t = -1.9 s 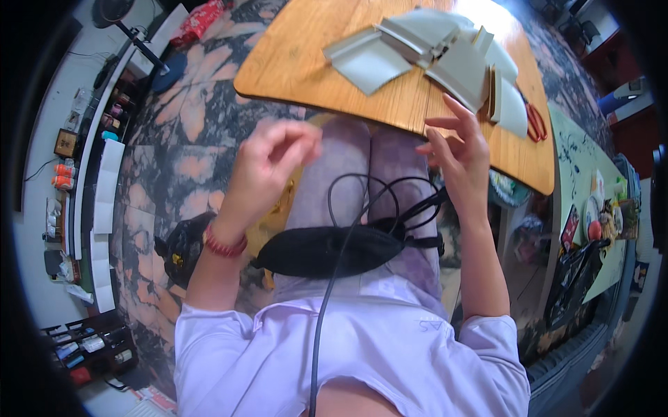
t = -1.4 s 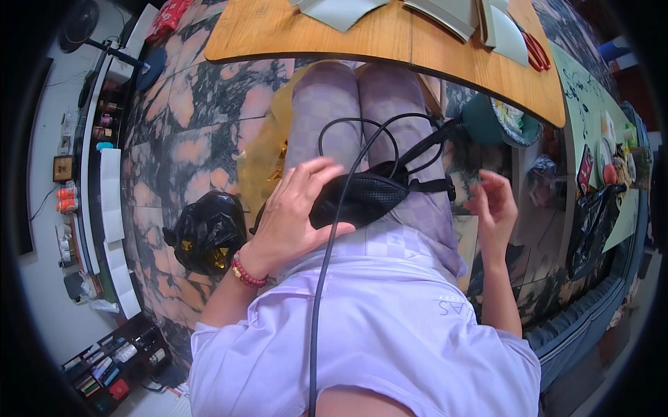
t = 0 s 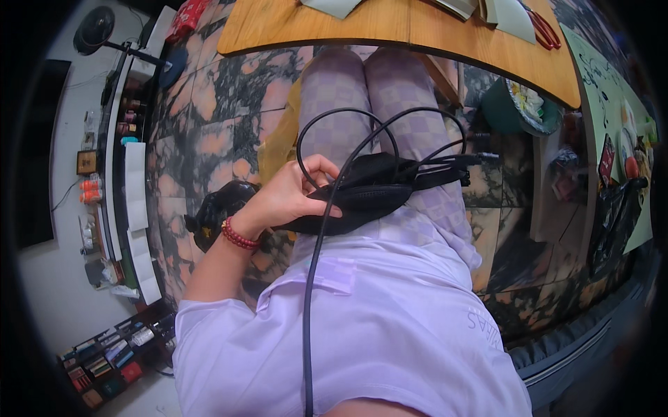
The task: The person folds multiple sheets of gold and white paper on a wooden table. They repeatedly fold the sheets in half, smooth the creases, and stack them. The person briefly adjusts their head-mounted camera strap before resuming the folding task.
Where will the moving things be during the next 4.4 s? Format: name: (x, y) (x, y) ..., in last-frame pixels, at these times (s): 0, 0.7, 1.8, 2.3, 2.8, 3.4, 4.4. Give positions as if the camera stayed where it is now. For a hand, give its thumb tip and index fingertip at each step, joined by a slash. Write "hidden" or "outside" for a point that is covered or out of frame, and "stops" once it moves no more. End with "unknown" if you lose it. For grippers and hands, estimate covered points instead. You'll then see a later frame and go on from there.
black waist pouch: (350, 198) (326, 214) (336, 205) (333, 202) (331, 196) (335, 183) (332, 187)
left hand: (337, 216)/(336, 182) (326, 220)/(319, 186) (338, 187)/(327, 175) (326, 190)/(323, 181) (313, 202)/(311, 196) (323, 206)/(313, 200) (317, 207)/(312, 200)
right hand: (450, 305)/(450, 302) (342, 201)/(307, 171) (352, 192)/(343, 178) (346, 187)/(352, 178) (352, 192)/(357, 184) (333, 211)/(323, 187) (339, 205)/(352, 196)

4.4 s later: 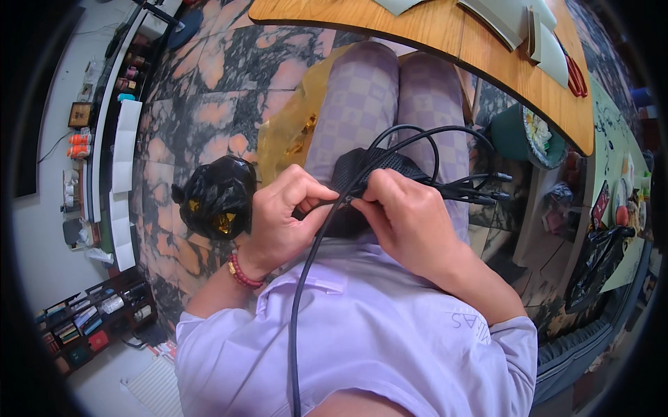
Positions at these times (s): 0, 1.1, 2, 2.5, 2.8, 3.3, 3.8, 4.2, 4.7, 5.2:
black waist pouch: (360, 188) (356, 193) (230, 264) hidden hidden hidden hidden hidden hidden hidden
left hand: (330, 203)/(329, 195) (333, 202)/(316, 191) (222, 302)/(212, 309) (225, 317)/(219, 320) (227, 315)/(223, 315) (233, 309)/(231, 303) (261, 295)/(257, 279) (281, 285)/(267, 280) (297, 252)/(286, 232) (303, 234)/(294, 215)
right hand: (359, 206)/(375, 200) (465, 267)/(467, 268) (395, 271)/(399, 271) (392, 289)/(397, 287) (400, 320)/(405, 317) (475, 342)/(475, 341) (473, 288)/(473, 298) (473, 270)/(472, 277) (478, 260)/(473, 264) (481, 255)/(474, 257)

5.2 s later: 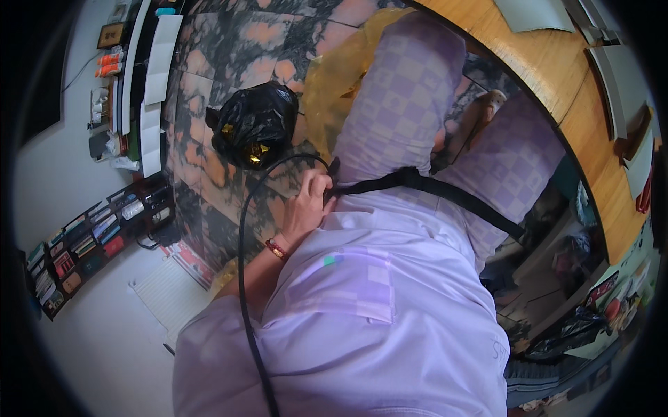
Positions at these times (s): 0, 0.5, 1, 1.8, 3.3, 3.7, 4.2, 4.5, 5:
left hand: (331, 197)/(327, 180) (338, 176)/(342, 164) (394, 184)/(401, 177) (428, 238)/(441, 219) (424, 231)/(438, 215) (422, 232)/(439, 219) (417, 230)/(435, 215) (425, 250)/(447, 230) unknown
right hand: (482, 282)/(475, 277) (487, 280)/(480, 270) (485, 273)/(482, 274) (461, 271)/(470, 266) (452, 271)/(462, 268) (450, 271)/(461, 267) (446, 264)/(455, 259) (450, 277)/(459, 278) (498, 271)/(510, 255)

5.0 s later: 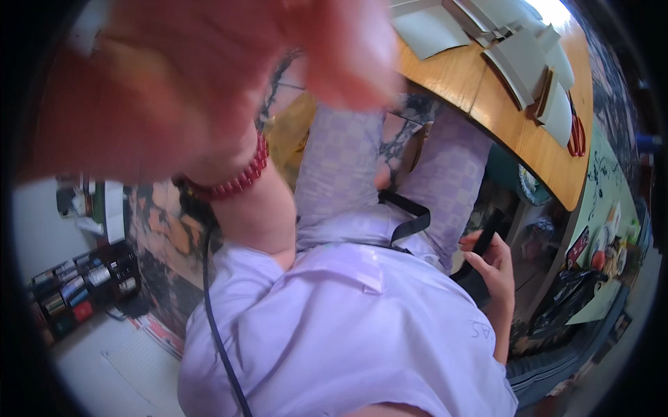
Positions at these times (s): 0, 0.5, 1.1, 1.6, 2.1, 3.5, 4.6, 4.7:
thin stack of gold and white paper: (430, 30) (430, 30) (430, 30) (430, 30) (430, 30) (430, 30) outside outside
pile of creased gold and white paper: (520, 57) (520, 57) (520, 57) (520, 57) (520, 57) (520, 57) outside outside
right hand: (466, 257)/(472, 241) (449, 269)/(458, 258) (431, 313)/(432, 304) (416, 327)/(419, 318) (407, 345)/(412, 337) (496, 117)/(520, 92) (472, 28)/outside (464, 55)/(485, 18)

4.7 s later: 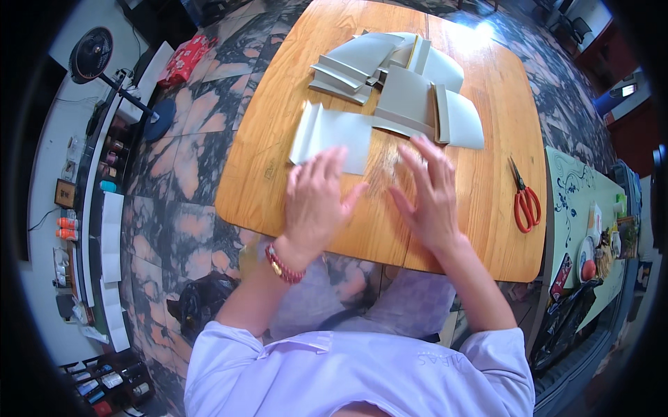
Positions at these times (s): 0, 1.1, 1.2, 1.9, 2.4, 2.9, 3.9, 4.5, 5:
thin stack of gold and white paper: (333, 139) (352, 210) (355, 210) (365, 223) (368, 204) (363, 197) (295, 167) stops
gold and white paper sheet: hidden hidden hidden hidden (377, 197) (420, 202) (390, 240) (394, 225) (395, 225)
left hand: (362, 186)/(341, 147) (317, 211)/(288, 181) (319, 209)/(292, 180) (309, 240)/(309, 229) (338, 248)/(334, 226) (373, 267)/(377, 233) (378, 244)/(386, 228) (381, 227)/(388, 218) (382, 231)/(392, 218)
right hand: (392, 188)/(404, 143) (387, 237)/(392, 205) (380, 257)/(377, 230) (387, 261)/(384, 252) (382, 240)/(392, 239) (432, 240)/(434, 238) (397, 272)/(394, 256) (403, 253)/(408, 236) (401, 254)/(408, 233)

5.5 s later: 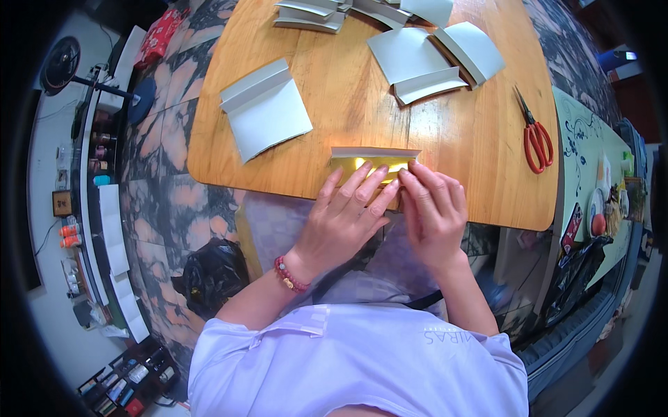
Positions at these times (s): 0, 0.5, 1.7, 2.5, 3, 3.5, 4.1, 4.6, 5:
left hand: (384, 219)/(394, 184) (386, 216)/(398, 184) (336, 210)/(348, 184) (333, 211)/(339, 189) (337, 204)/(344, 186) (329, 203)/(340, 185) (324, 203)/(350, 187) (340, 212)/(359, 192) (342, 212)/(359, 194)
right hand: (405, 194)/(407, 171) (391, 153)/(387, 144) (396, 217)/(402, 182) (362, 203)/(351, 184) (354, 205)/(352, 197) (358, 197)/(363, 195) (368, 184)/(378, 188) (369, 182)/(377, 182) (371, 204)/(367, 188)

